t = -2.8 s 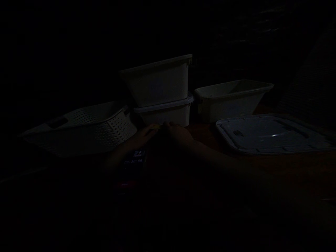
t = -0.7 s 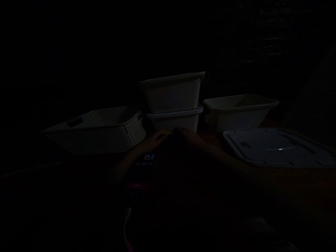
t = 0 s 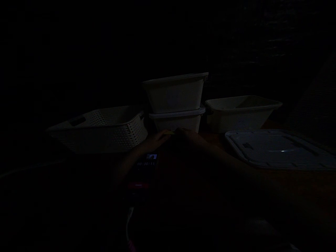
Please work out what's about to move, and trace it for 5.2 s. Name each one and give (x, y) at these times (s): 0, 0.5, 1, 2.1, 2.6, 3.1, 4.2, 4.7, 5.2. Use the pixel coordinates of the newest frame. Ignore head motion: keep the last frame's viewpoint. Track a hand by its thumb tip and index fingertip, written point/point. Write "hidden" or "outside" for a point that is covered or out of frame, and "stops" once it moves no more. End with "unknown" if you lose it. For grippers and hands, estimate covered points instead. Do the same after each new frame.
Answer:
small yellow object: (171, 133) (170, 133) (169, 132) (170, 143) stops
left hand: (170, 135)/(173, 134) (170, 136)/(173, 134) (170, 135)/(171, 130) (169, 149)/(172, 137) (169, 141)/(172, 137) stops
right hand: (178, 143)/(176, 136) (178, 142)/(176, 136) (177, 129)/(177, 134) unknown

